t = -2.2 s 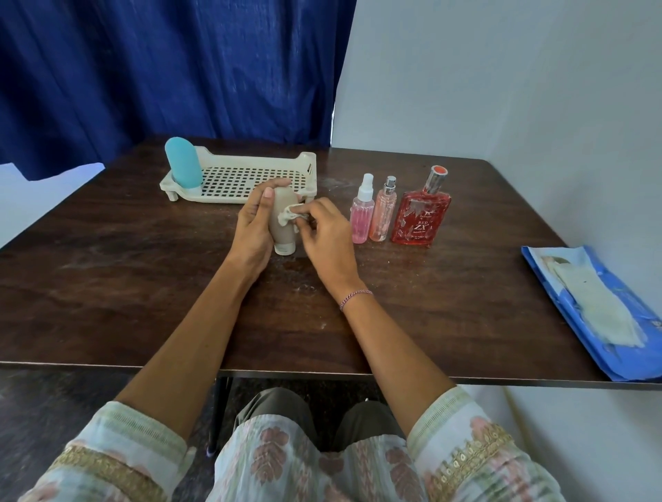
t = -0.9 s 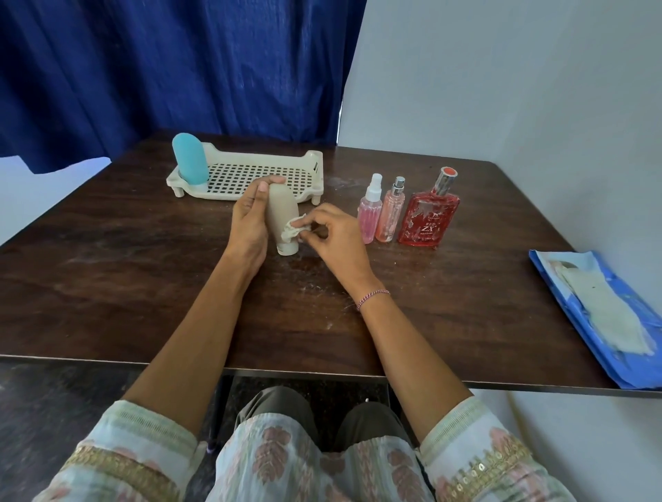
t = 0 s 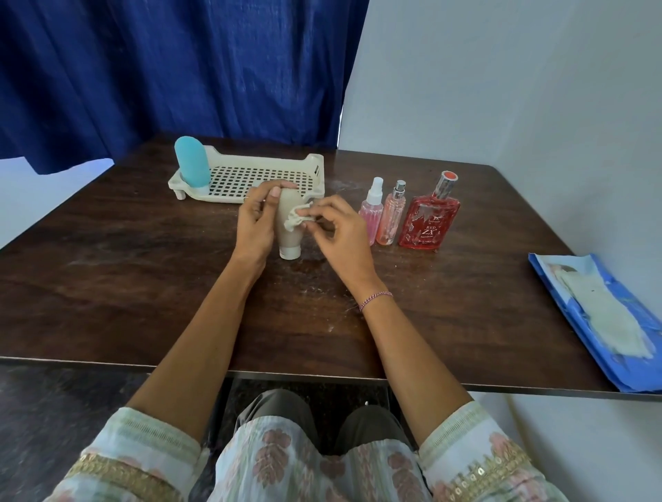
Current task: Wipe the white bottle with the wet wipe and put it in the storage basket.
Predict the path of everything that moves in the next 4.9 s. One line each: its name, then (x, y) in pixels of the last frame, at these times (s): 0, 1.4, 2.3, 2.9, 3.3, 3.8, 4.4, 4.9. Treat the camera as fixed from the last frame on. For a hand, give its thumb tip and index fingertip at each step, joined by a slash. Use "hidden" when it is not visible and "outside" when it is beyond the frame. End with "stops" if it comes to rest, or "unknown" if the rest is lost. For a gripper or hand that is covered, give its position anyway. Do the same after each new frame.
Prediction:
off-white squeeze bottle: (289, 223) (271, 209) (269, 199) (276, 204) (267, 198) (269, 196) (280, 204) (263, 168)
crumpled white wet wipe: (297, 216) (293, 218) (289, 217) (306, 211) (285, 225) (292, 253) stops
left hand: (278, 189)/(295, 185) (259, 196)/(258, 193) (261, 189)/(254, 173) (255, 194)/(256, 181) (249, 189)/(245, 179) (267, 184)/(241, 160) (293, 208)/(264, 172) (267, 188)/(245, 164)
right hand: (308, 221)/(303, 209) (306, 225)/(306, 211) (301, 220)/(295, 207) (312, 214)/(311, 203) (291, 228)/(295, 218) (285, 250)/(286, 241) (289, 233)/(300, 212) (270, 193)/(281, 181)

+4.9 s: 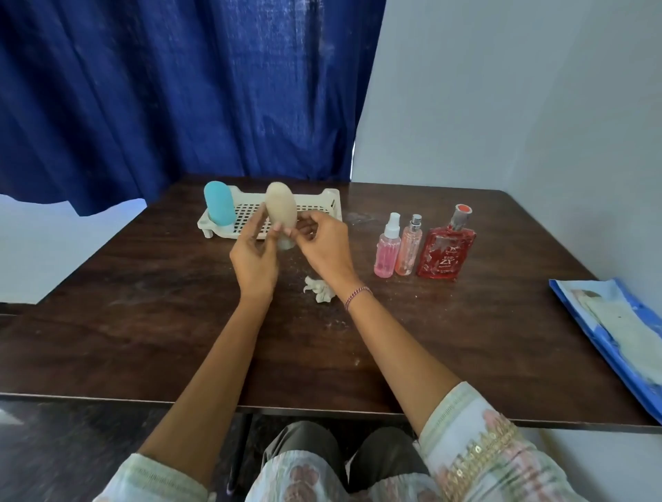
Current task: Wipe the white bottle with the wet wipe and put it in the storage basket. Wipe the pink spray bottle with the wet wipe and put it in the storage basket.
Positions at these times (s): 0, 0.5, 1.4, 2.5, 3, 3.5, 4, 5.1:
off-white squeeze bottle: (281, 212) (242, 197) (227, 199) (233, 204) stops
pink spray bottle with white nozzle: (388, 250) (388, 250) (388, 250) (388, 250) (382, 244) (361, 243) (329, 245) (324, 249)
crumpled white wet wipe: (319, 290) (319, 290) (319, 290) (319, 290) (319, 290) (319, 290) (319, 290) (329, 224)
left hand: (282, 225)/(262, 204) (245, 221)/(236, 212) (225, 212)/(222, 209) (323, 211)/(322, 197) (369, 213)/(376, 193) (353, 215)/(363, 195) (333, 216)/(331, 202) (328, 208)/(330, 202)
right hand: (285, 229)/(295, 217) (251, 214)/(258, 205) (238, 220)/(246, 211) (359, 203)/(354, 195) (389, 211)/(387, 200) (375, 208)/(365, 195) (351, 215)/(350, 207) (331, 262)/(320, 237)

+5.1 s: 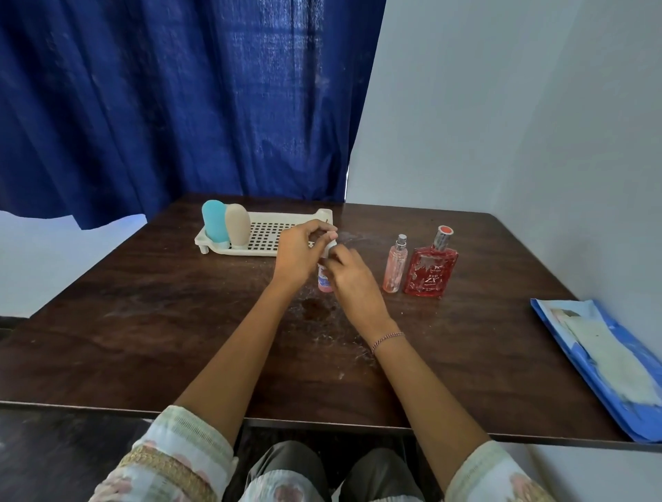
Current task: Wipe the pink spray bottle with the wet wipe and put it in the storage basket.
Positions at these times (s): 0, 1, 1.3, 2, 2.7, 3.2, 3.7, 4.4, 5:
crumpled white wet wipe: (330, 248) (339, 261) (334, 262) (326, 285) (323, 292) (316, 262) (326, 260) (319, 282) (323, 267)
left hand: (330, 233)/(332, 227) (323, 240)/(335, 238) (330, 246)/(335, 233) (329, 248)/(331, 232) (331, 247)/(333, 233) (317, 246)/(322, 232) (321, 246)/(330, 234) (322, 248)/(318, 225) (321, 247)/(323, 230)
right hand: (332, 284)/(322, 259) (346, 258)/(335, 253) (330, 276)/(326, 265) (326, 288)/(324, 282) (326, 292)/(323, 287) (328, 275)/(319, 260) (336, 268)/(329, 258) (325, 283)/(322, 273) (327, 274)/(322, 263)

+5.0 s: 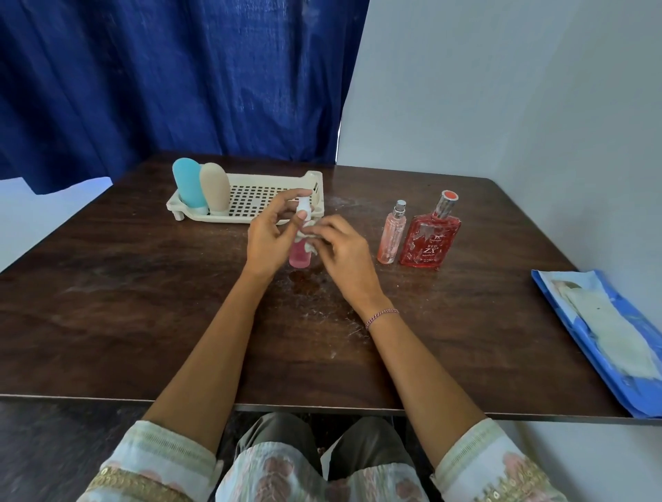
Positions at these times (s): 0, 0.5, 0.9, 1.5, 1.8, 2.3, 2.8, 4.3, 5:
pink spray bottle with white nozzle: (301, 240) (296, 241) (298, 237) (300, 237) (302, 236) (296, 234) (299, 236) (285, 233) (297, 237)
crumpled white wet wipe: (307, 235) (307, 232) (311, 233) (308, 237) (309, 260) (294, 264) (304, 238) (315, 260) (309, 237)
left hand: (306, 210)/(307, 190) (302, 206)/(300, 192) (298, 205)/(300, 194) (299, 206)/(301, 194) (300, 207)/(302, 194) (294, 205)/(294, 194) (293, 204)/(294, 192) (274, 201)/(267, 190) (296, 206)/(296, 190)
right hand: (313, 241)/(308, 228) (316, 234)/(309, 221) (321, 233)/(311, 219) (311, 239)/(313, 230) (309, 257)/(309, 249) (297, 264)/(294, 257) (309, 242)/(303, 227) (319, 263)/(308, 255) (313, 240)/(311, 229)

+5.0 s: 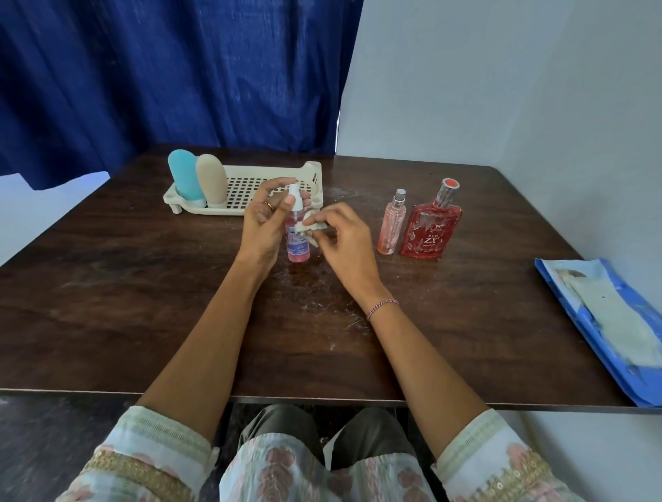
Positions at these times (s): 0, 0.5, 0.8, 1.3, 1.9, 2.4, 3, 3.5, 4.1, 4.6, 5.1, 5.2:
pink spray bottle with white nozzle: (297, 229) (294, 229) (296, 231) (300, 234) (297, 232) (291, 231) (288, 223) (266, 208) (279, 209) (273, 210) (279, 209) (283, 209)
crumpled white wet wipe: (309, 229) (306, 261) (311, 242) (322, 229) (319, 231) (307, 227) (302, 227) (298, 225) (316, 216) (297, 221) (308, 220) (312, 217)
left hand: (295, 197)/(295, 181) (302, 199)/(295, 181) (303, 200)/(299, 180) (306, 204)/(306, 184) (299, 200)/(305, 183) (302, 203)/(298, 192) (278, 193)/(281, 186) (248, 191)/(251, 194) (258, 192)/(261, 191) (252, 193)/(258, 191) (261, 195)/(264, 195) (263, 194)/(266, 194)
right hand: (314, 232)/(311, 221) (304, 263)/(301, 250) (313, 243)/(307, 232) (328, 228)/(319, 213) (325, 227)/(314, 211) (315, 229)/(307, 212) (307, 232)/(305, 219) (303, 236)/(299, 221) (320, 216)/(319, 203) (308, 228)/(300, 211) (306, 229)/(314, 206) (306, 225)/(323, 202)

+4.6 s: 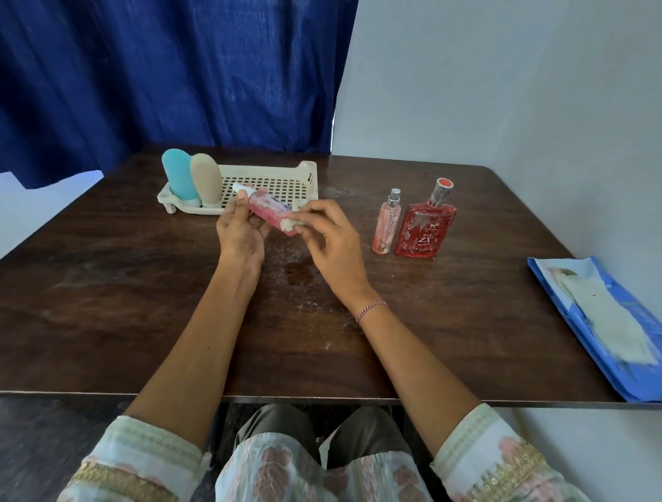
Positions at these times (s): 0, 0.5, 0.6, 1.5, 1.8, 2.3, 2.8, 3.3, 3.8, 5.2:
pink spray bottle with white nozzle: (269, 209) (275, 209) (279, 208) (275, 204) (282, 210) (284, 210) (270, 192) (225, 176) (227, 178) (217, 180)
crumpled white wet wipe: (293, 220) (304, 219) (308, 217) (305, 239) (296, 258) (289, 259) stops
left hand: (247, 192)/(253, 190) (256, 194)/(260, 194) (258, 193)/(261, 193) (253, 186)/(246, 182) (262, 187)/(252, 182) (277, 188)/(258, 179) (258, 190)/(259, 180) (219, 193)/(218, 181) (228, 193)/(222, 185) (238, 199)/(242, 189)
right hand: (304, 227)/(295, 210) (301, 228)/(310, 205) (302, 225)/(319, 201) (304, 240)/(307, 227) (294, 263)/(297, 243) (276, 239)/(297, 209) (265, 206)/(282, 187) (222, 193)/(235, 172) (233, 195)/(237, 173) (322, 202)/(312, 188)

